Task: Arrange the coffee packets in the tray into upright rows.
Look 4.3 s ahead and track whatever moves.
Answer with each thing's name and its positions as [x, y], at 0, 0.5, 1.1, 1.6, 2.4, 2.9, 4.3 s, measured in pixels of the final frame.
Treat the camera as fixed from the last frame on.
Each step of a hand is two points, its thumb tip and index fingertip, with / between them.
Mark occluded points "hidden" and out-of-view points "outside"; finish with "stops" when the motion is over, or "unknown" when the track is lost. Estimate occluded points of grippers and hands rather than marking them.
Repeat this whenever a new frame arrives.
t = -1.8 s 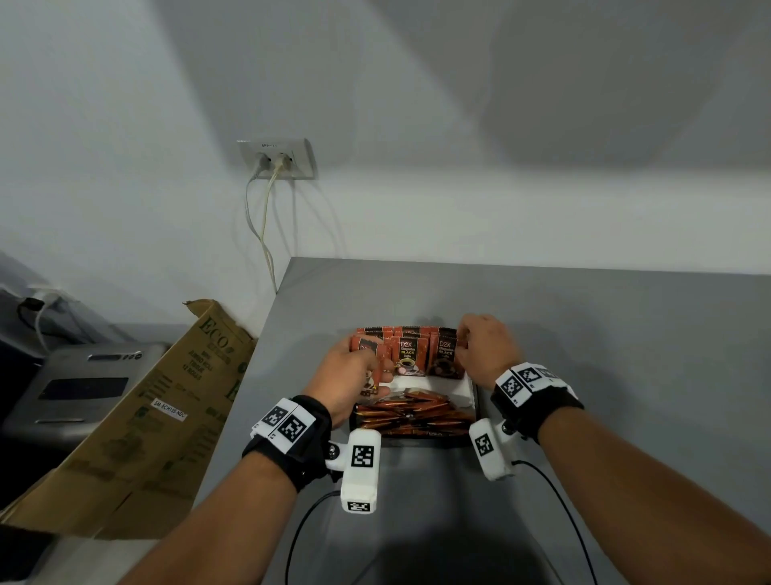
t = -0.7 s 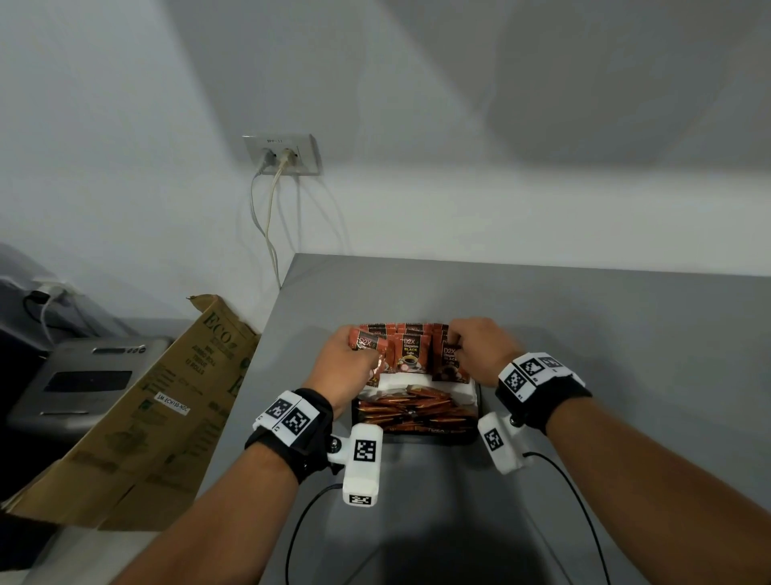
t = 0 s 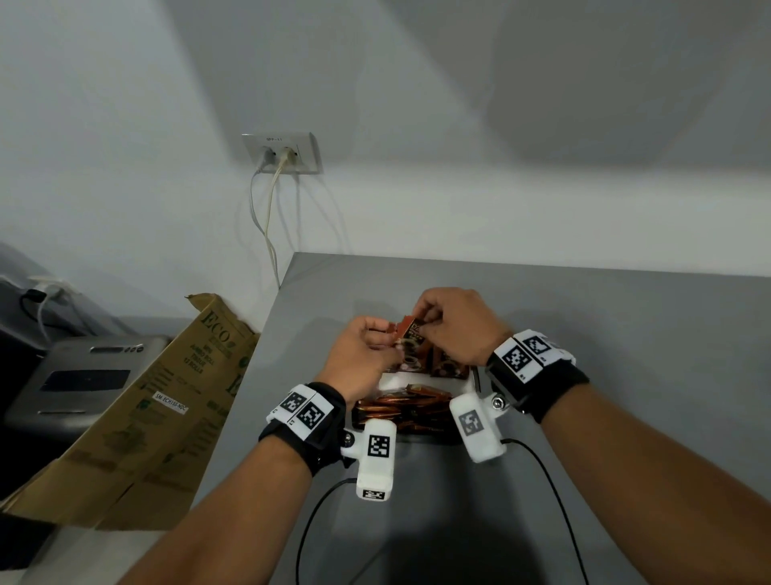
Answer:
orange coffee packet: [407, 333] [413, 351] [412, 351] [412, 351] [412, 351] hidden hidden
bunch of orange coffee packets: hidden hidden hidden [401, 384] [393, 384] [375, 354] [401, 342]
bunch of orange coffee packets: hidden hidden hidden hidden hidden [430, 357] [433, 333]
left hand: [402, 356]/[391, 332] [363, 359]/[361, 348] [398, 399]/[398, 370] [384, 380]/[393, 371] [382, 378]/[384, 377] [356, 350]/[357, 350] [424, 341]/[432, 331]
right hand: [424, 328]/[414, 323] [425, 340]/[414, 341] [425, 394]/[423, 378] [425, 392]/[416, 376] [429, 383]/[419, 380] [434, 359]/[429, 356] [428, 356]/[428, 335]

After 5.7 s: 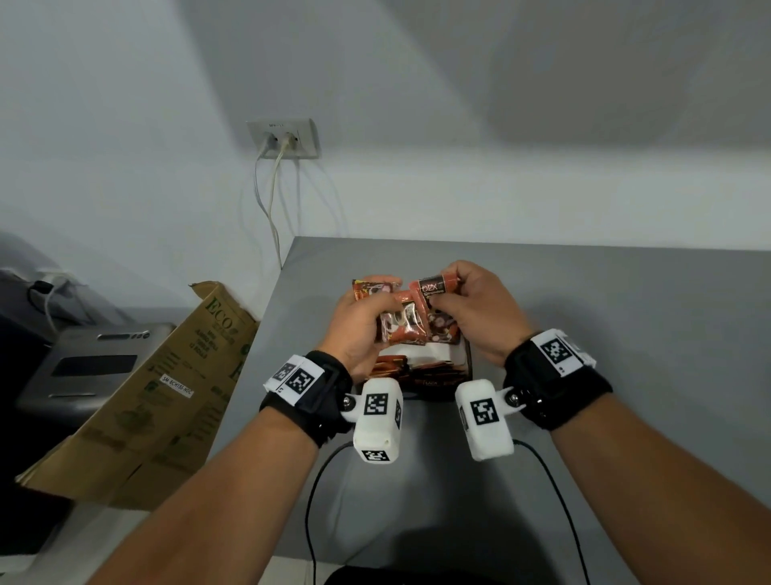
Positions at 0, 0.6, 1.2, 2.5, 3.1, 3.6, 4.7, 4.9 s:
bunch of orange coffee packets: [395, 314] [385, 304] [387, 302] [383, 300] [376, 305] [394, 315] [410, 325] [407, 326]
bunch of orange coffee packets: [438, 302] [442, 293] [445, 298] [439, 302] [451, 302] [461, 302] hidden hidden
left hand: [400, 310]/[400, 285] [390, 302]/[401, 294] [416, 316]/[408, 295] [408, 312]/[411, 301] [377, 294]/[385, 292] [394, 311]/[405, 301] [426, 328]/[441, 314] [421, 332]/[430, 308]
right hand: [430, 300]/[431, 290] [446, 287]/[436, 276] [444, 292]/[431, 281] [439, 301]/[422, 288] [454, 298]/[440, 292] [468, 304]/[459, 295] [411, 362]/[396, 292] [405, 367]/[385, 297]

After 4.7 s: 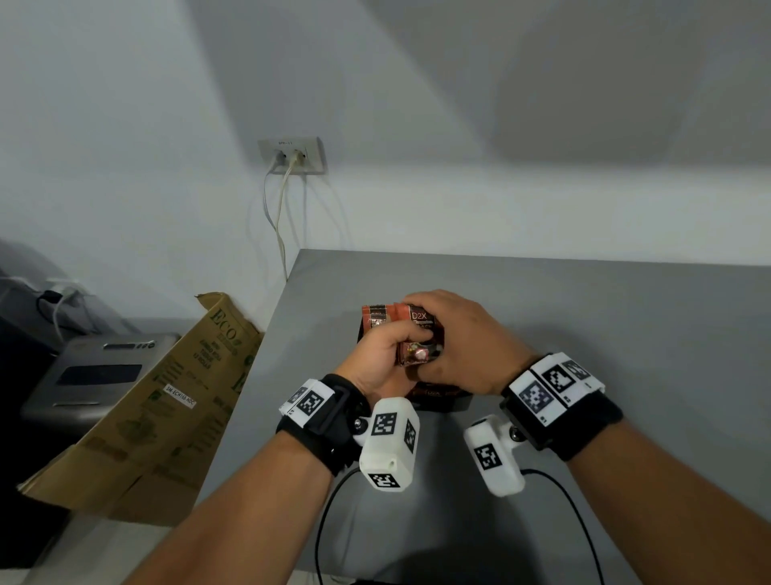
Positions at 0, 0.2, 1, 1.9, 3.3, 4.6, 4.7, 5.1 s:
bunch of orange coffee packets: [413, 334] [410, 335] [392, 306] [370, 323] [333, 332] [329, 325] [329, 326] [350, 316]
orange coffee packet: hidden hidden [410, 301] [448, 334] hidden hidden hidden hidden
left hand: [429, 337]/[443, 324] [424, 341]/[433, 318] [419, 313]/[397, 273] [377, 332]/[377, 305] [337, 334]/[339, 313] [343, 328]/[339, 317] [345, 329]/[342, 317] [376, 333]/[364, 310]
right hand: [415, 371]/[400, 302] [408, 375]/[389, 307] [426, 294]/[419, 288] [462, 327]/[456, 323] [396, 317]/[385, 319] [393, 325]/[387, 324] [391, 326]/[386, 322] [371, 309]/[365, 304]

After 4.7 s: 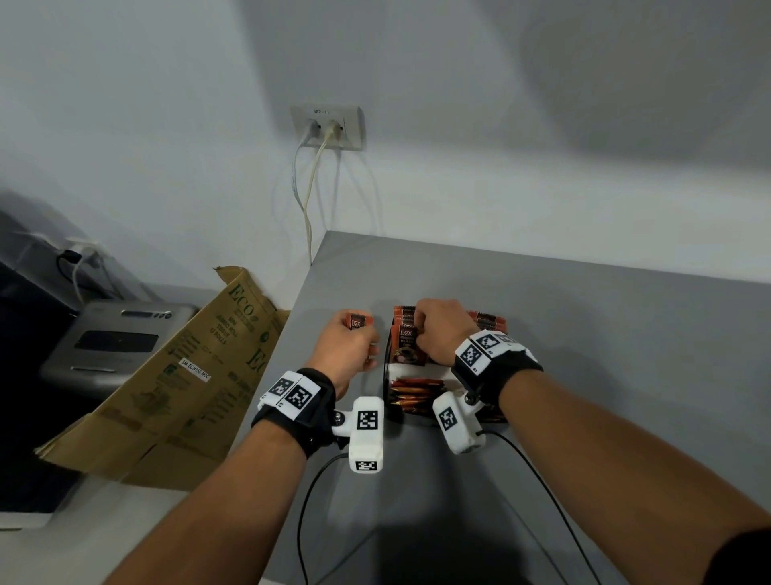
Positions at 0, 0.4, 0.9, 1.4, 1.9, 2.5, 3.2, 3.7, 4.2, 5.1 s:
bunch of orange coffee packets: [358, 328] [383, 321] [362, 335] [378, 342] hidden hidden hidden hidden hidden hidden
orange coffee packet: hidden [398, 322] [406, 342] [407, 344] [411, 346] [411, 346] [411, 346] [411, 346] hidden hidden
orange coffee packet: hidden hidden hidden hidden [452, 329] [447, 348] [449, 335] [449, 335] hidden hidden
bunch of orange coffee packets: hidden hidden hidden hidden hidden hidden hidden [411, 378] [412, 349] [447, 330]
left hand: [375, 334]/[373, 320] [411, 344]/[399, 315] [370, 333]/[372, 318] [376, 344]/[381, 325] [402, 328]/[402, 315] [395, 356]/[401, 342] [401, 383]/[400, 363] [404, 386]/[398, 357] [415, 371]/[396, 341] [448, 330]/[462, 312]
right hand: [426, 333]/[420, 327] [408, 316]/[401, 310] [425, 338]/[415, 335] [426, 332]/[416, 326] [461, 319]/[460, 308] [463, 346]/[456, 335] [418, 381]/[412, 371] [424, 377]/[417, 369] [447, 338]/[445, 335] [435, 370]/[429, 293]

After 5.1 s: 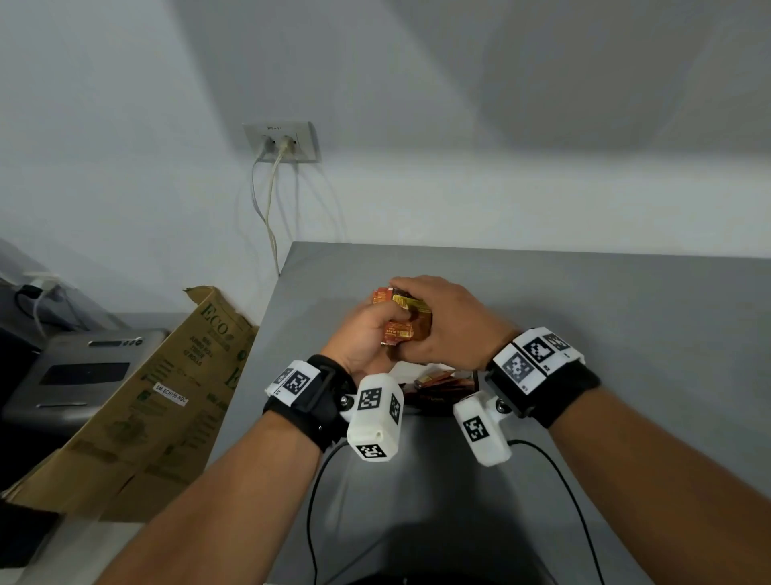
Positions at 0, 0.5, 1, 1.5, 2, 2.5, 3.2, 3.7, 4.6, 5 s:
bunch of orange coffee packets: [404, 317] [392, 316] [379, 311] [377, 317] [369, 330] [373, 322] [378, 322] [384, 328] [372, 330] [393, 329]
bunch of orange coffee packets: hidden hidden [419, 308] [426, 313] [423, 324] [415, 322] [427, 320] [435, 310] [439, 317] hidden
left hand: [405, 318]/[417, 300] [412, 306]/[409, 293] [405, 312]/[405, 301] [398, 310]/[387, 294] [356, 317]/[390, 303] [396, 329]/[394, 307] [403, 317]/[398, 307] [381, 305]/[389, 295] [371, 326]/[365, 295] [407, 324]/[423, 316]
right hand: [394, 354]/[383, 285] [418, 308]/[420, 305] [415, 315]/[424, 287] [424, 315]/[416, 306] [424, 322]/[417, 311] [413, 315]/[401, 317] [432, 312]/[419, 306] [432, 304]/[418, 294] [440, 318]/[422, 309] [400, 334]/[386, 314]

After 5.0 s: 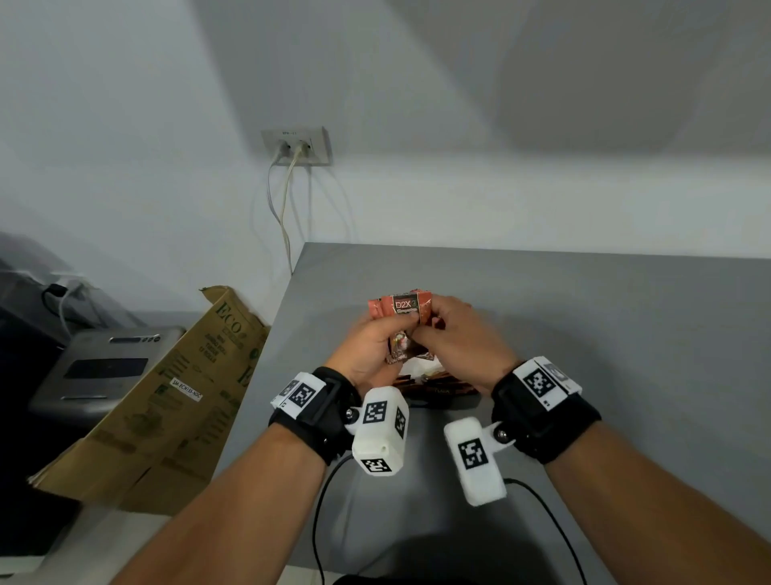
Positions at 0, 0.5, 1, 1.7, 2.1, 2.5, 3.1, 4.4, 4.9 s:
bunch of orange coffee packets: [401, 321] [403, 330] [398, 305] [380, 323] [384, 323] [399, 312] [381, 325] [359, 325] [385, 318]
orange coffee packet: hidden hidden [425, 303] [457, 338] [455, 335] [457, 337] hidden hidden hidden
orange coffee packet: hidden hidden hidden hidden hidden [432, 309] [456, 343] hidden hidden
left hand: [415, 316]/[430, 309] [422, 330]/[432, 310] [431, 317]/[421, 285] [391, 311]/[391, 304] [393, 331]/[401, 308] [430, 321]/[422, 300] [396, 328]/[396, 311] [370, 338]/[378, 328] [403, 339]/[396, 316]
right hand: [408, 325]/[394, 306] [400, 367]/[384, 295] [431, 296]/[425, 288] [471, 329]/[459, 329] [463, 326]/[460, 318] [441, 304]/[435, 296] [469, 338]/[461, 330] [437, 328]/[424, 329] [399, 319]/[389, 309]

